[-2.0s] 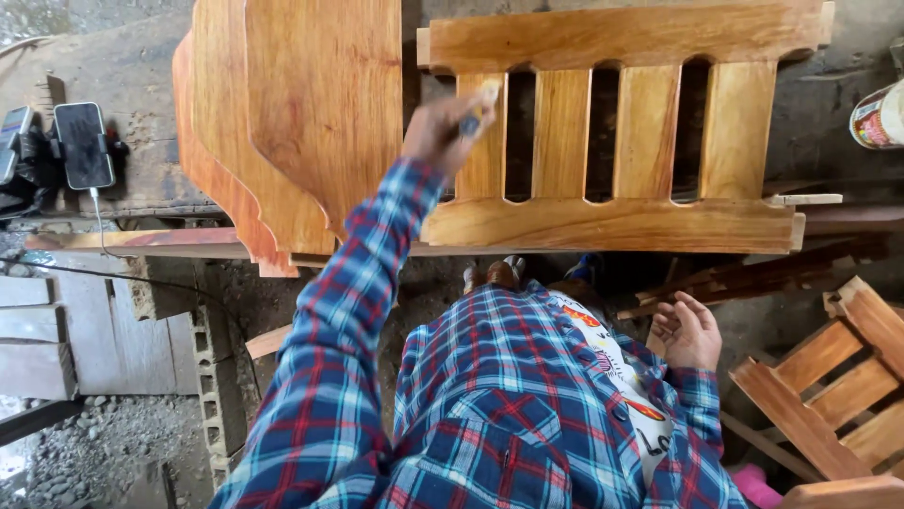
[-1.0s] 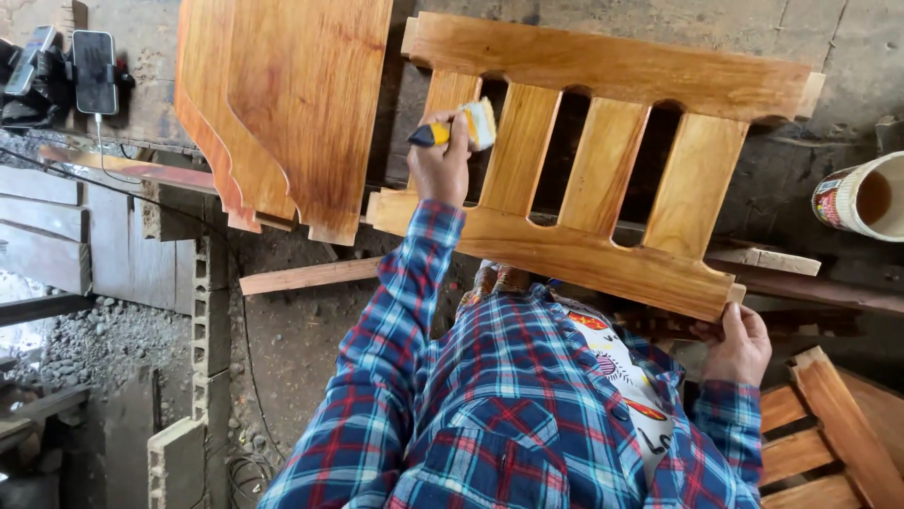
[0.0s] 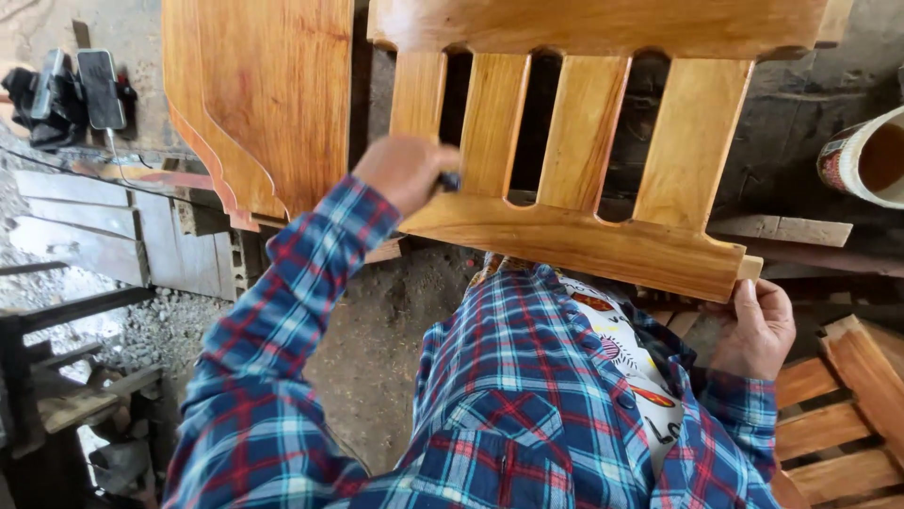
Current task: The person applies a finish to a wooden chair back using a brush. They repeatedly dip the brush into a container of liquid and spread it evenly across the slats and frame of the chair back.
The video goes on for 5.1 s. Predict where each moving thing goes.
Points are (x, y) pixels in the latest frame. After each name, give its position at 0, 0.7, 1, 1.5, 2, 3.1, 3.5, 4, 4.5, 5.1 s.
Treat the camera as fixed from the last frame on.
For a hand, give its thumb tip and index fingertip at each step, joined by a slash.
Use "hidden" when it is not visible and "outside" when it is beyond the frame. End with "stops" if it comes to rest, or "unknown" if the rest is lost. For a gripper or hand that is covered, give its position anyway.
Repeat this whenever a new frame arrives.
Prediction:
paintbrush with yellow and dark blue handle: (448, 177) (445, 89) (435, 76) (486, 183) (491, 175) (427, 213) (377, 59) (398, 185) (477, 175) (427, 207)
slatted golden wooden chair back: (551, 133) (553, 131) (547, 127) (543, 128) (552, 120) (540, 132) (538, 126) (546, 125) (550, 115) (532, 134)
left hand: (444, 182)/(453, 186) (458, 89)/(457, 94) (454, 84)/(448, 87) (496, 193)/(498, 191) (496, 188)/(508, 188) (421, 220)/(433, 226) (396, 68)/(400, 67) (409, 196)/(412, 191) (497, 172)/(491, 170) (427, 205)/(422, 197)
right hand: (748, 281)/(743, 288) (749, 281)/(748, 284) (752, 278)/(749, 281) (752, 274)/(749, 276) (762, 251)/(758, 256) (773, 267)/(773, 268) (766, 267)/(764, 272) (756, 253)/(754, 256) (766, 250)/(757, 253) (711, 288)/(701, 274)

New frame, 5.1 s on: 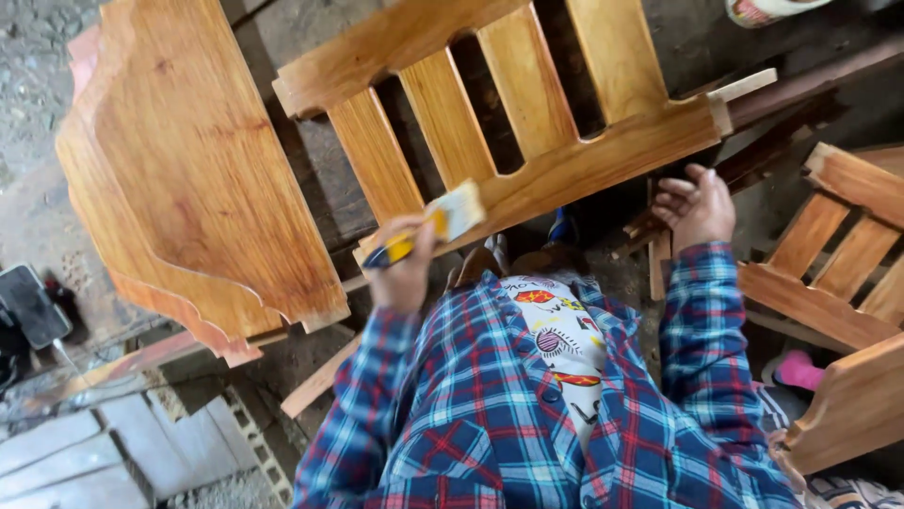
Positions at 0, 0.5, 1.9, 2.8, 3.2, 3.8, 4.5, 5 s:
paintbrush with yellow and dark blue handle: (428, 229) (383, 269) (642, 187) (574, 197) (579, 186) (550, 188) (425, 67) (464, 177)
left hand: (428, 227)/(419, 223) (389, 259)/(384, 258) (652, 187)/(643, 176) (591, 196)/(588, 193) (621, 211)/(581, 175) (462, 274)/(450, 245) (398, 343)/(395, 331) (405, 301)/(400, 289)
right hand: (710, 171)/(691, 167) (714, 145)/(706, 145) (723, 101)/(716, 110) (738, 110)/(741, 87) (574, 200)/(574, 164) (524, 201)/(529, 186) (418, 80)/(414, 66) (453, 181)/(448, 177)

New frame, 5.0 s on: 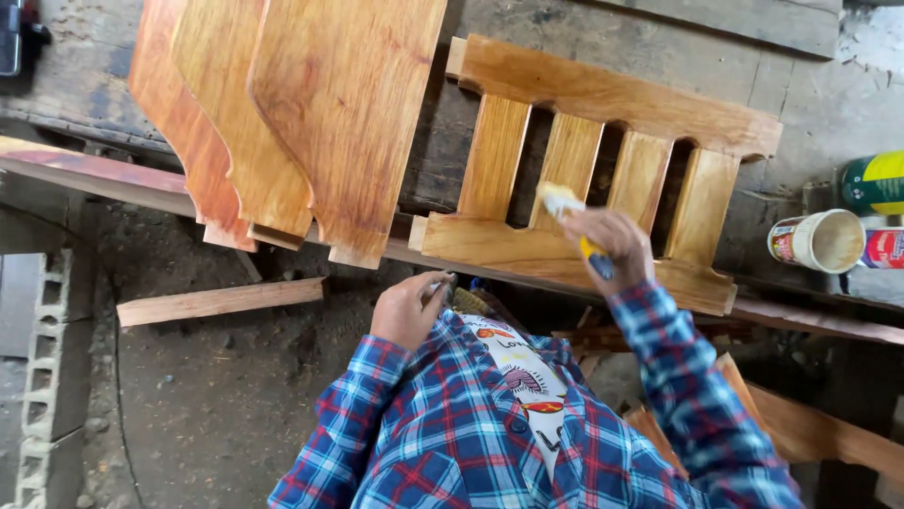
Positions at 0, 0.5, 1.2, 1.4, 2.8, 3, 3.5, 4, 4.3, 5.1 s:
paintbrush with yellow and dark blue handle: (579, 229) (628, 153) (594, 200) (561, 225) (533, 123) (490, 208) (516, 101) (533, 232) (543, 210) (689, 308)
left hand: (444, 292)/(447, 279) (404, 334)/(403, 324) (407, 358)/(406, 350) (408, 349)/(406, 342) (312, 356)/(314, 351) (312, 358)/(314, 353) (304, 359)/(308, 358) (326, 336)/(325, 330) (328, 323)/(329, 315) (326, 330)/(325, 327)
right hand: (564, 225)/(568, 220) (610, 153)/(620, 146) (577, 204)/(587, 200) (541, 229)/(546, 222) (522, 133)/(524, 128) (482, 211)/(480, 204) (510, 106)/(509, 103) (517, 226)/(526, 223) (526, 201)/(534, 201) (669, 291)/(681, 297)

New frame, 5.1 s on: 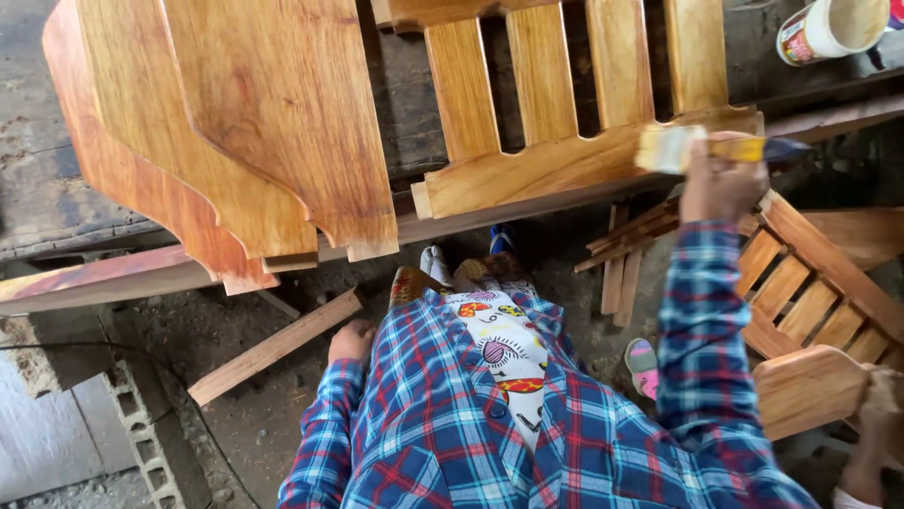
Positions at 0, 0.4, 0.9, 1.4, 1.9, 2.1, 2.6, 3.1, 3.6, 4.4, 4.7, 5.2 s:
paintbrush with yellow and dark blue handle: (718, 148) (525, 180) (796, 133) (519, 219) (717, 167) (547, 180) (676, 145) (528, 181) (854, 140) outside (750, 147) (853, 128)
left hand: (374, 329)/(372, 327) (377, 324)/(376, 328) (360, 339)/(360, 337) (371, 323)/(369, 315) (373, 343)/(367, 332) (374, 331)/(373, 325) (362, 343)/(360, 340) (386, 314)/(383, 308) (439, 317)/(431, 313) (471, 308)/(467, 306) (467, 309)/(463, 303) (462, 324)/(459, 317)
right hand: (690, 141)/(704, 140) (529, 176)/(530, 174) (777, 117)/(802, 133) (508, 213)/(514, 210) (693, 161)/(707, 167) (535, 184)/(541, 182) (659, 141)/(669, 152) (518, 179)/(522, 178) (822, 116)/(856, 127) (883, 129)/(894, 134) (736, 144)/(746, 146) (822, 113)/(837, 114)

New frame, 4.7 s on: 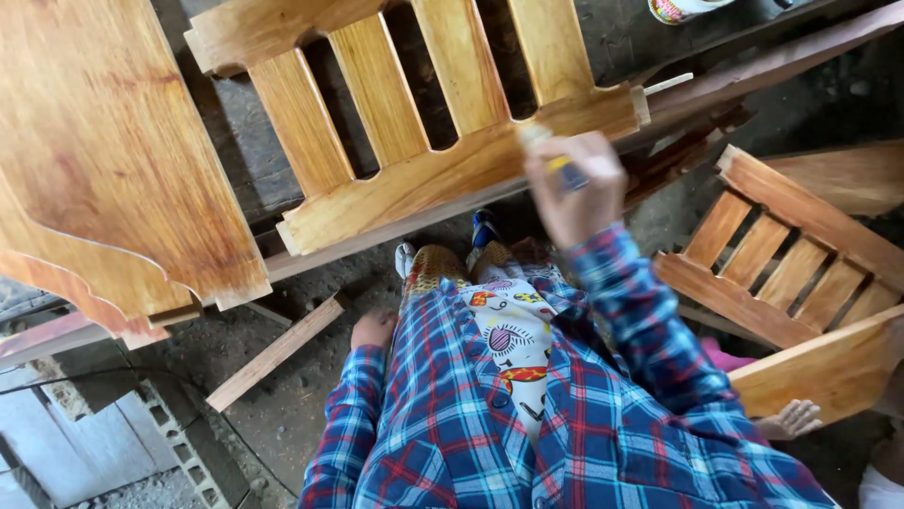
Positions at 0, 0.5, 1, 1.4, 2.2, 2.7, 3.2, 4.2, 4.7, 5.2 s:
paintbrush with yellow and dark blue handle: (552, 157) (683, 114) (509, 151) (577, 127) (518, 188) (493, 184) (441, 186) (360, 216) (504, 197) (361, 237)
left hand: (396, 319)/(397, 312) (396, 333)/(397, 325) (378, 333)/(377, 326) (345, 348)/(351, 342) (308, 335)/(315, 335) (310, 333)/(317, 324) (312, 322)/(319, 300) (300, 311)/(302, 287) (300, 303)/(304, 278) (317, 303)/(321, 280)
right hand: (537, 156)/(547, 157) (651, 99)/(662, 99) (490, 142)/(501, 140) (564, 123)/(559, 126) (510, 181)/(501, 182) (475, 171)/(477, 178) (426, 176)/(430, 178) (349, 212)/(342, 214) (478, 189)/(482, 188) (346, 235)/(346, 234)

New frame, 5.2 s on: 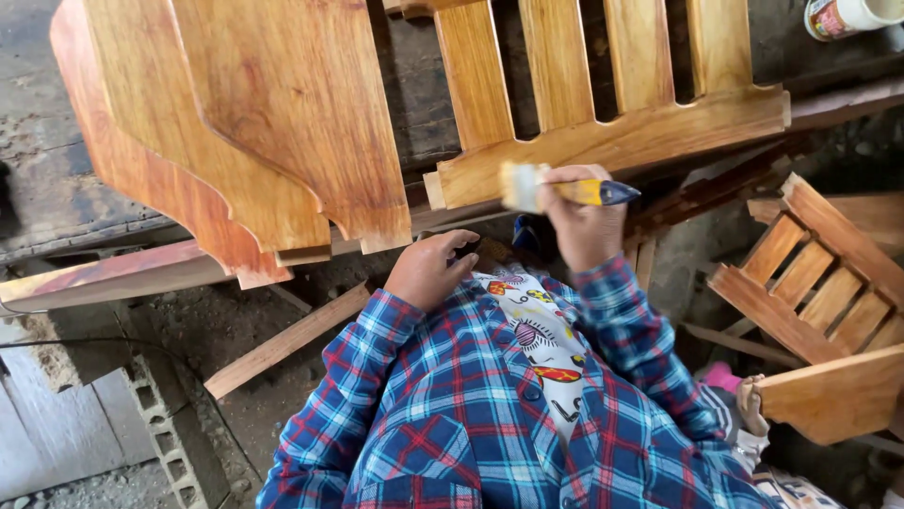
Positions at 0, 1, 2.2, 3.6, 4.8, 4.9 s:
paintbrush with yellow and dark blue handle: (566, 189) (616, 160) (644, 147) (703, 142) (870, 96) (863, 95)
left hand: (474, 260)/(476, 238) (463, 266)/(463, 245) (498, 252)/(496, 233) (605, 215)/(601, 205) (608, 162)/(625, 149) (609, 162)/(626, 141)
right hand: (546, 188)/(551, 185) (592, 160)/(602, 151) (622, 150)/(634, 141) (680, 143)/(694, 132) (857, 90)/(881, 89) (849, 90)/(874, 88)

